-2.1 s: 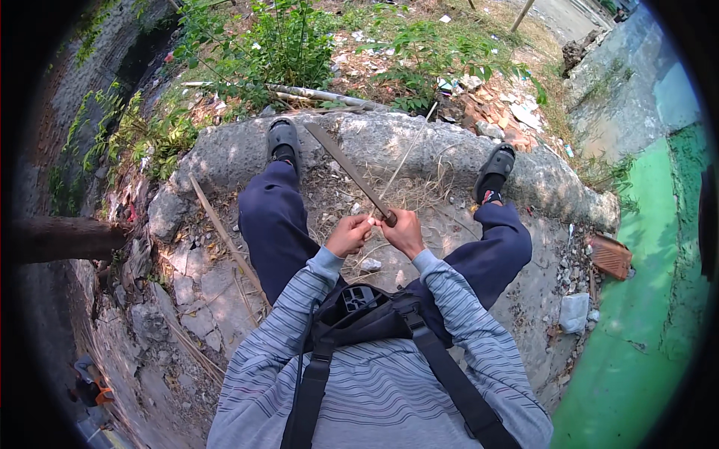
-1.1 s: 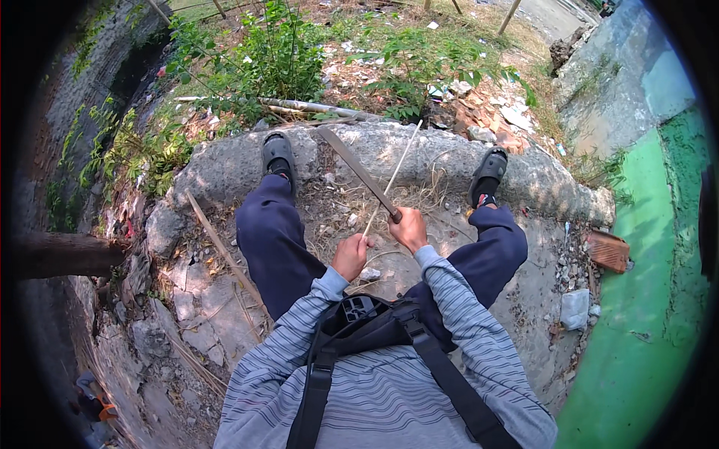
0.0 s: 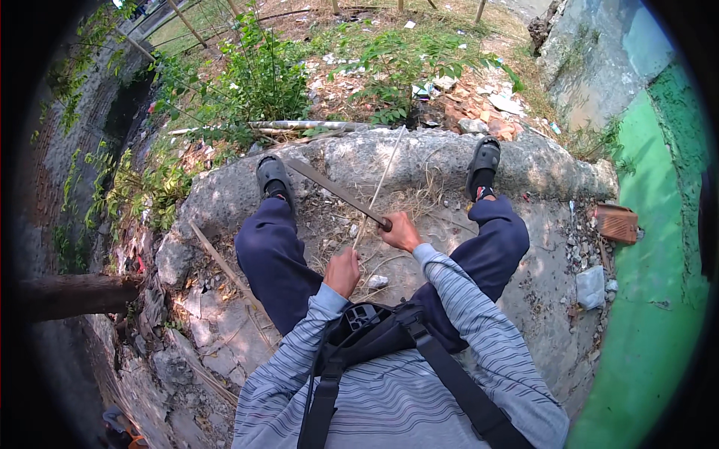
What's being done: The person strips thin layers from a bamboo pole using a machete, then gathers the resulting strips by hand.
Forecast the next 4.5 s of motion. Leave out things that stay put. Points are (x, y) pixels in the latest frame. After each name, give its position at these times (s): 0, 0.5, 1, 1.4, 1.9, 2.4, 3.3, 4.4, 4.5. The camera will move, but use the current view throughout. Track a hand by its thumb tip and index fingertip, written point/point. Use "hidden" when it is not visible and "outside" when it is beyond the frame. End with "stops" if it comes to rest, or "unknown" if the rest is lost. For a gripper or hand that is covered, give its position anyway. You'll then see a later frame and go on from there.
machete: (340, 194) (330, 204) (351, 183) (346, 195) (367, 187) (379, 176) (377, 182) (396, 185) (407, 183)
thin pale bamboo strip: (377, 191) (372, 194) (372, 200) (367, 203) (369, 214) (371, 222) (362, 239) (355, 256) (347, 248)
left hand: (356, 253)/(353, 258) (353, 253)/(347, 258) (353, 260)/(347, 265) (348, 263)/(342, 267) (348, 266)/(342, 270) (346, 274)/(341, 276) (333, 290)/(327, 292) (323, 311)/(316, 315) (318, 310)/(314, 314)
right hand: (384, 224)/(383, 221) (380, 228)/(377, 223) (388, 221)/(389, 219) (386, 226)/(386, 220) (398, 223)/(397, 219) (403, 216)/(404, 215) (407, 218)/(409, 218) (418, 222)/(418, 218) (422, 219)/(425, 218)

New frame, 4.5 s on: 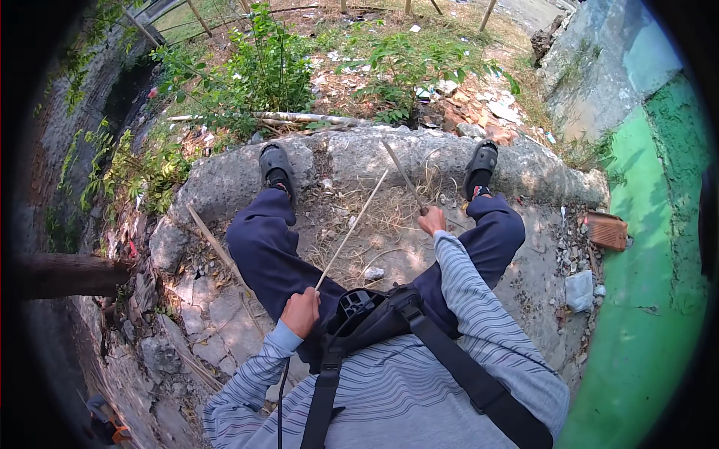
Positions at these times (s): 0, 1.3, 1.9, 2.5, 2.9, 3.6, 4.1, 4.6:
machete: (406, 177) (348, 184) (389, 161) (369, 175) (381, 164) (438, 196) (405, 192) (405, 200)
thin pale bamboo strip: (349, 233) (374, 203) (372, 216) (352, 237) (347, 248) (271, 195) (156, 284) (210, 367)
left hand: (318, 293)/(314, 298) (351, 243)/(352, 252) (344, 260)/(344, 271) (326, 285)/(326, 297) (322, 293)/(322, 306) (263, 260)/(268, 271) (181, 330)/(180, 330) (231, 397)/(221, 400)
right hand: (419, 213)/(421, 212) (382, 219)/(384, 218) (400, 204)/(402, 205) (399, 206)/(403, 205) (401, 204)/(402, 201) (435, 209)/(432, 213) (417, 219)/(424, 216) (420, 223)/(422, 219)

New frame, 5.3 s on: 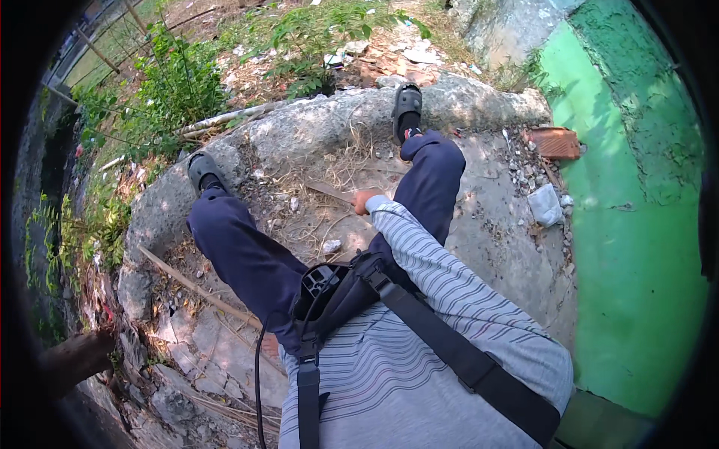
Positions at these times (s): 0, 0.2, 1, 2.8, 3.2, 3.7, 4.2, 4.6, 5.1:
thin splintered bamboo strip: (257, 371) (257, 371) (257, 371) (257, 371) (258, 379) (264, 368) (239, 357) (187, 300) (191, 270)
left hand: (287, 328)/(277, 328) (286, 318)/(277, 317) (263, 363)/(257, 368) (299, 393)/(301, 395) (303, 383)/(301, 388) (325, 369)/(320, 375) (293, 356)/(289, 357) (249, 321)/(243, 321) (241, 289)/(235, 290)

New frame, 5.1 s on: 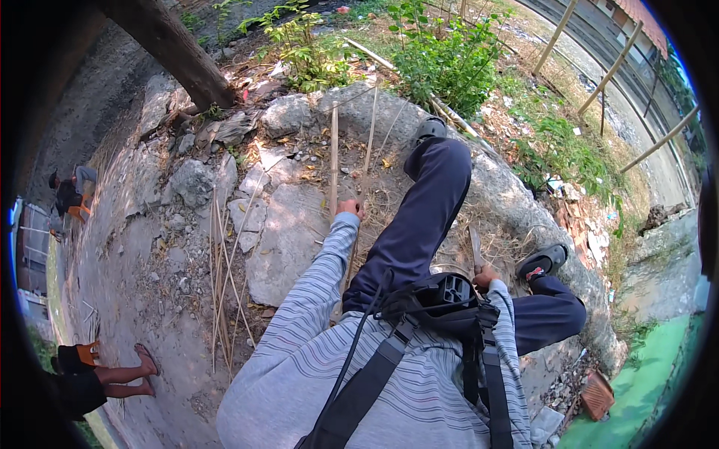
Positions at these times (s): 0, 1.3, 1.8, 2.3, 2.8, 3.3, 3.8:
thin splintered bamboo strip: (367, 159) (424, 118) stops
wide split bamboo pole: (334, 185) (341, 188) (334, 186) (332, 186) (334, 189) (294, 175) (265, 102)
left hand: (363, 213)/(358, 209) (344, 269)/(330, 261) (343, 262)/(327, 257) (333, 256)/(325, 254) (330, 252)/(329, 255) (272, 238)/(268, 245) (263, 151)/(284, 154)

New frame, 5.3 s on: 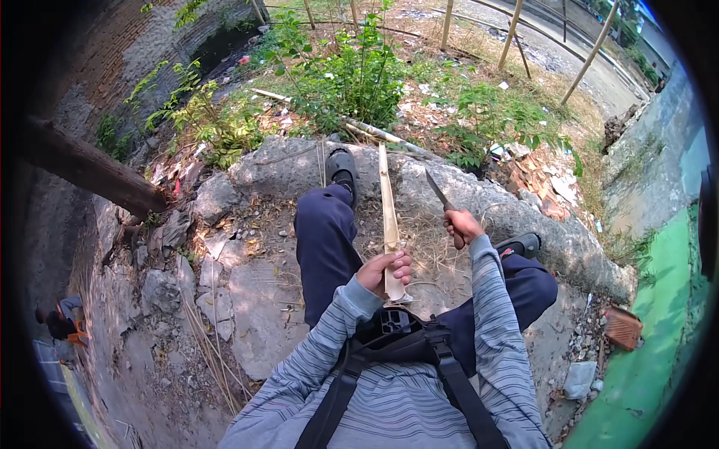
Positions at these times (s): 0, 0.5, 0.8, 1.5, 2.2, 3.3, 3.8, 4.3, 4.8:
machete: (443, 200) (436, 157) (479, 158) (503, 166) (517, 151) (463, 112) (547, 108) (549, 118) (543, 117)
wide split bamboo pole: (389, 219) (401, 224) (422, 204) (446, 204) (434, 191) (395, 162) (434, 119) (440, 116) (458, 121)
left hand: (398, 251)/(405, 253) (408, 245)/(418, 254) (436, 208)/(448, 238) (443, 219)/(442, 248) (457, 187)/(458, 184) (426, 155)/(429, 171) (464, 103)/(450, 124) (470, 112)/(458, 114) (477, 112)/(475, 121)
right hand: (444, 215)/(446, 218) (436, 176)/(439, 178) (482, 203)/(475, 188) (483, 225)/(491, 192) (511, 198)/(507, 177) (465, 127)/(459, 130) (558, 158)/(527, 146) (546, 181)/(527, 160) (531, 172)/(519, 151)

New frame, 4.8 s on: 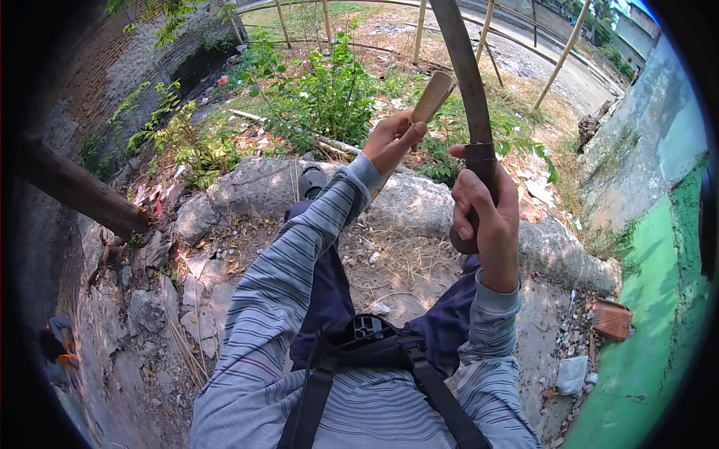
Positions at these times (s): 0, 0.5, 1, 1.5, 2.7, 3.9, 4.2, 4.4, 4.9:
machete: (476, 118) (476, 117) (459, 118) (464, 109) (463, 104) (456, 113) stops
wide split bamboo pole: (407, 132) (397, 130) (398, 129) (407, 128) (403, 124) (396, 127) stops
left hand: (422, 122)/(425, 131) (419, 119)/(418, 122) (418, 115)/(417, 130) (439, 138)/(425, 107) (381, 176)/(382, 129) (412, 124)/(414, 132) (412, 124)/(414, 130) (412, 123)/(413, 126) (419, 147)/(411, 130)
right hand: (466, 172)/(457, 154) (470, 173)/(458, 158) (457, 178)/(443, 162) (463, 167)/(447, 152) (457, 158)/(445, 142) (450, 165)/(434, 152) (448, 163)/(430, 153) (448, 161)/(430, 149) (450, 155)/(445, 148)

